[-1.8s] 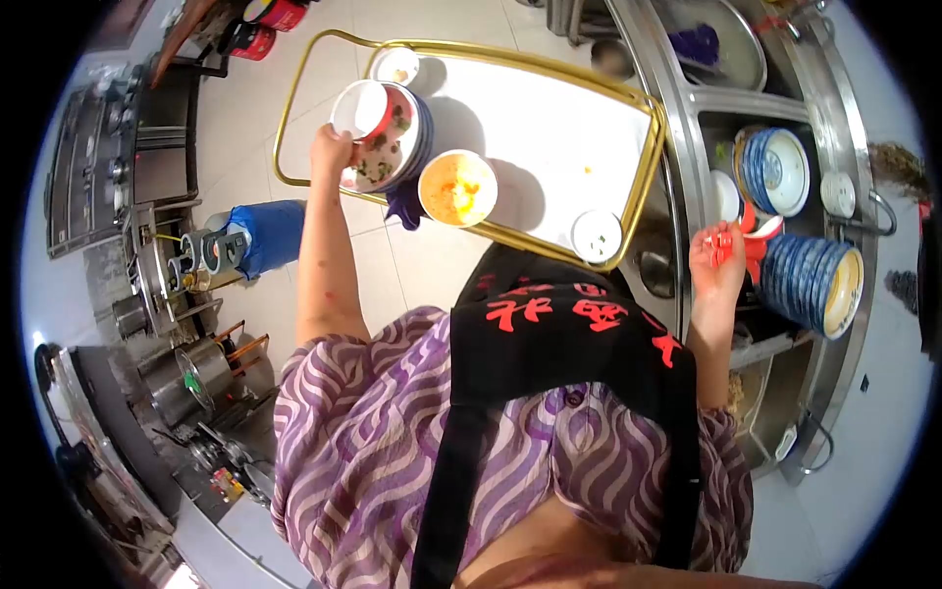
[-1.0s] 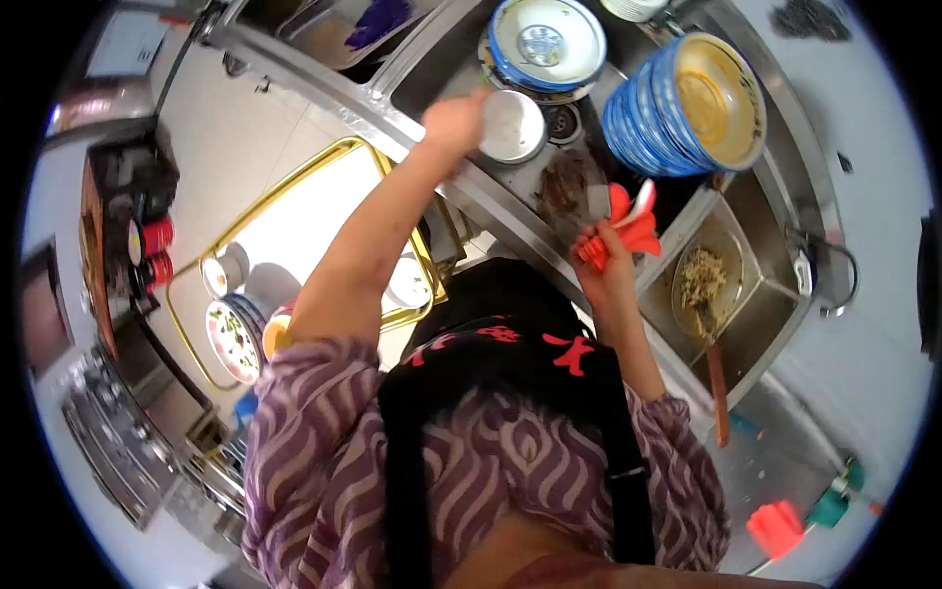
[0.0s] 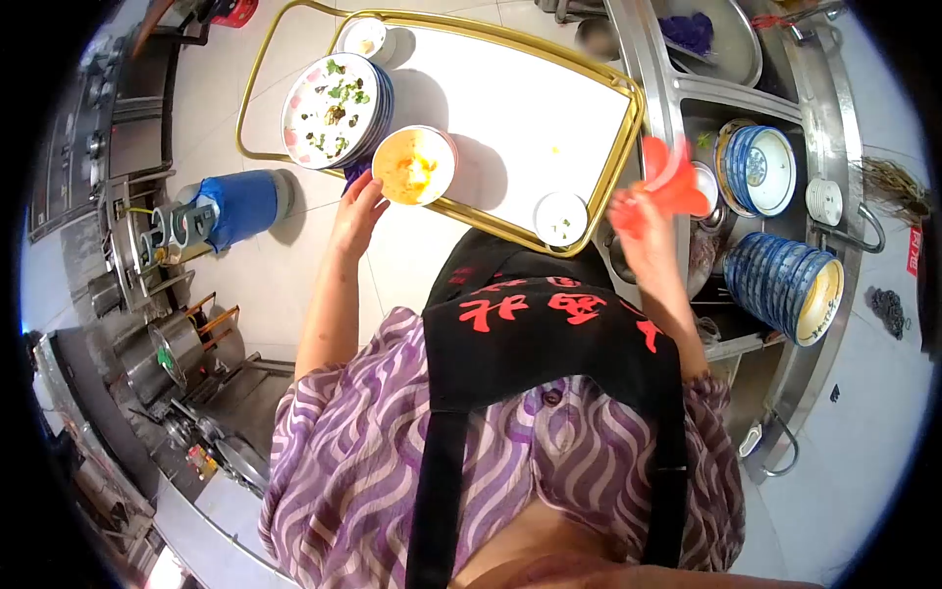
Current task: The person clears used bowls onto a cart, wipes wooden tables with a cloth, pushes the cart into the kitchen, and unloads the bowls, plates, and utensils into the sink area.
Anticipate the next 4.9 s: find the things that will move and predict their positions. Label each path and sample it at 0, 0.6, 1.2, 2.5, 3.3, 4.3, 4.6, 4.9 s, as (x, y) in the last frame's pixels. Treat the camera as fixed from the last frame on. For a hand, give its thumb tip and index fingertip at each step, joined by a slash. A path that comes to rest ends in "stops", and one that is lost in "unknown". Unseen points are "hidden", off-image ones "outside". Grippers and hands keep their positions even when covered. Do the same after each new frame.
bunch of red spoons: (665, 184) (476, 118) (703, 162) (721, 283) (704, 280) (656, 260) (695, 300) (711, 299)
stack of red bowls with yellow residue: (415, 165) (411, 149) (651, 105) (721, 197) stops
small white dish: (561, 219) (561, 219) (561, 219) (561, 219) (523, 96) (814, 167) (828, 206) (828, 206)
left hand: (376, 182)/(372, 171) (392, 165)/(396, 154) (612, 81)/(612, 81) (494, 172)/(498, 158) (479, 102)/(468, 86) (798, 149)/(790, 136) (712, 142)/(714, 137) (438, 76)/(446, 79)
right hand: (638, 188)/(633, 184) (451, 135)/(450, 127) (674, 147)/(675, 138) (717, 263)/(711, 255) (689, 264)/(683, 261) (638, 246)/(634, 243) (676, 282)/(669, 280) (691, 285)/(686, 285)

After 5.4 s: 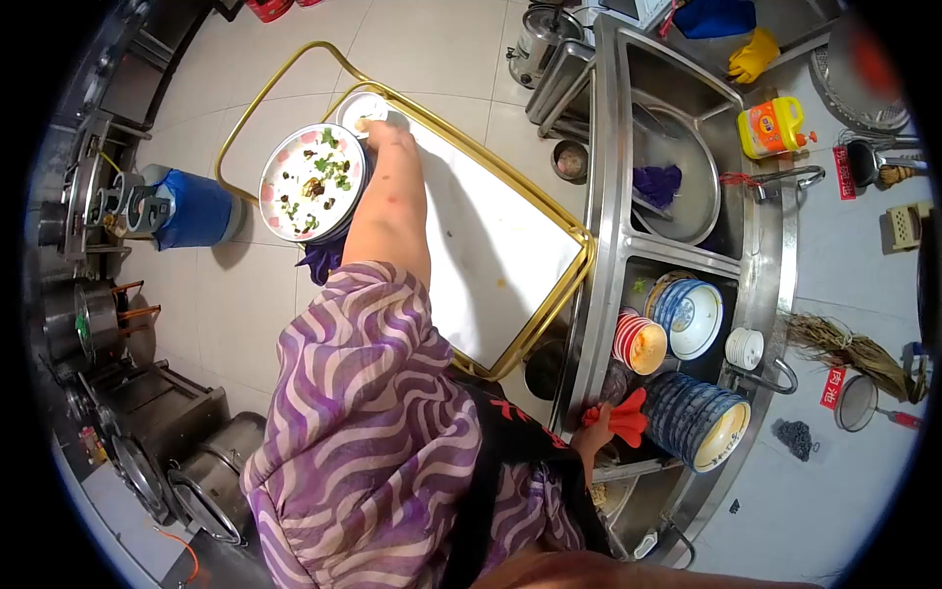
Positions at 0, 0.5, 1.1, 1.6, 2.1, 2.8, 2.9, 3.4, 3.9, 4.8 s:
bunch of red spoons: (624, 418) (622, 410) (618, 402) (611, 392) (594, 342) (574, 332) (572, 336) (605, 374) (580, 293) (504, 263)
stack of small white dishes: (364, 116) (403, 141) (425, 133) (449, 142) (533, 149) (709, 247) outside stops
left hand: (370, 113)/(380, 119) (402, 144)/(408, 151) (415, 148)/(413, 146) (437, 143)/(442, 142) (577, 159)/(581, 160) (742, 266)/(731, 252) (745, 265)/(735, 252) (552, 247)/(559, 244) (329, 265)/(329, 257) (299, 194)/(290, 202)
right hand: (609, 404)/(602, 406) (605, 397)/(601, 399) (599, 390)/(599, 391) (588, 378)/(588, 379) (579, 333)/(582, 333) (560, 325)/(565, 325) (558, 326)/(559, 325) (577, 365)/(577, 365) (534, 300)/(540, 295) (465, 268)/(466, 269)

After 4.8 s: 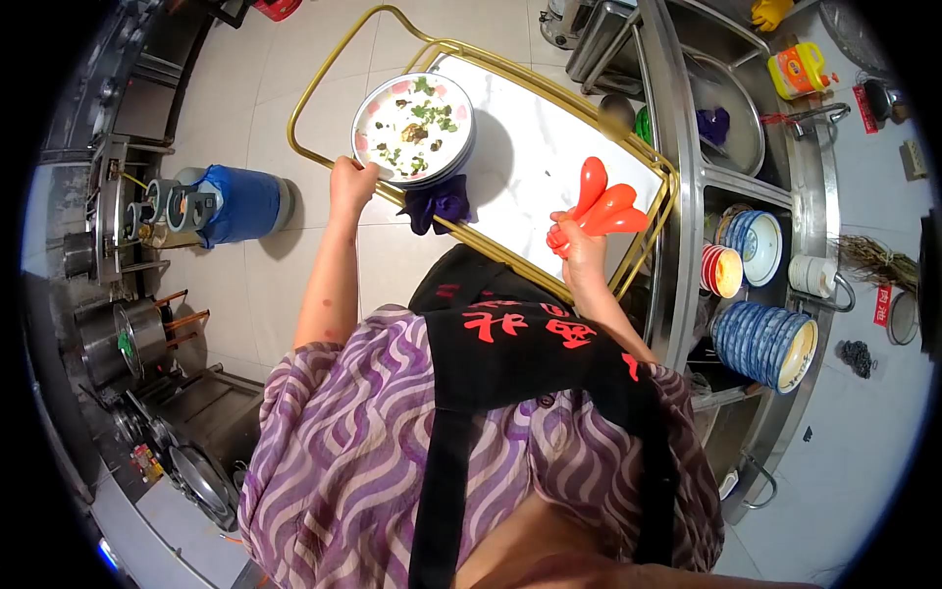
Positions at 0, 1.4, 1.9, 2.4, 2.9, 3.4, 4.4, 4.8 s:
bunch of red spoons: (599, 206) (644, 232) (816, 237) (835, 225) (849, 208) (835, 234) (827, 231) (733, 101)
white plate with pink floral rim: (412, 128) (586, 129) (799, 133) (861, 215) (867, 228) (863, 217) (844, 172) (628, 8)
left hand: (372, 164)/(362, 175) (512, 117)/(529, 90) (749, 101)/(743, 80) (845, 194)/(836, 162) (854, 203)/(846, 173) (851, 196)/(844, 170) (795, 150)/(780, 131) (513, 56)/(516, 45)
right hand: (563, 215)/(564, 215) (611, 238)/(611, 234) (801, 233)/(791, 235) (831, 236)/(825, 234) (841, 218)/(834, 217) (830, 249)/(820, 250) (813, 235)/(811, 232) (726, 123)/(723, 122)

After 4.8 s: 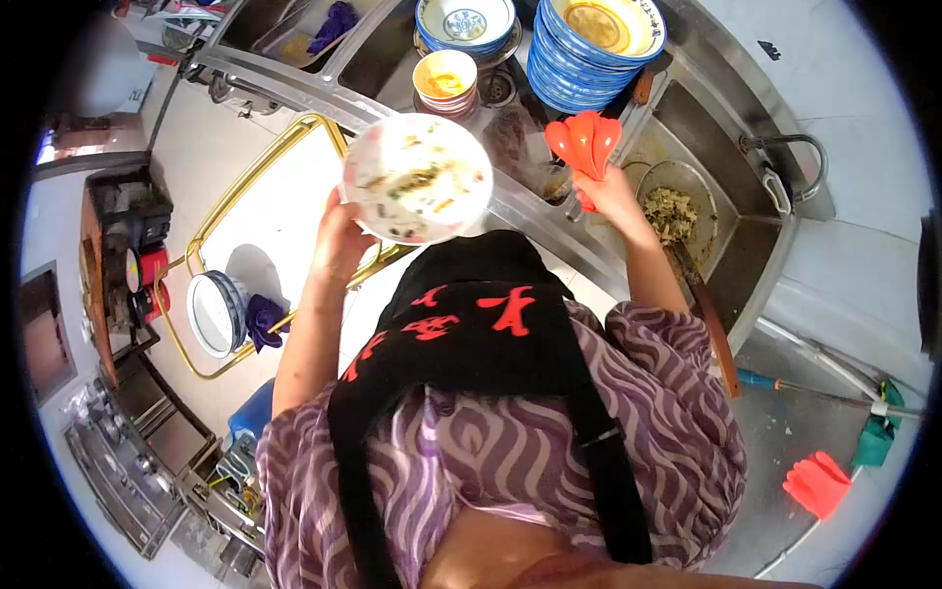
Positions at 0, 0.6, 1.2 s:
bunch of red spoons: (584, 149) (516, 76) (489, 45)
white plate with pink floral rim: (417, 178) (353, 55) (388, 41)
left hand: (359, 205)/(364, 175) (327, 56)/(319, 53) (380, 34)/(366, 32)
right hand: (577, 176)/(575, 173) (505, 102)/(505, 95) (493, 64)/(493, 54)

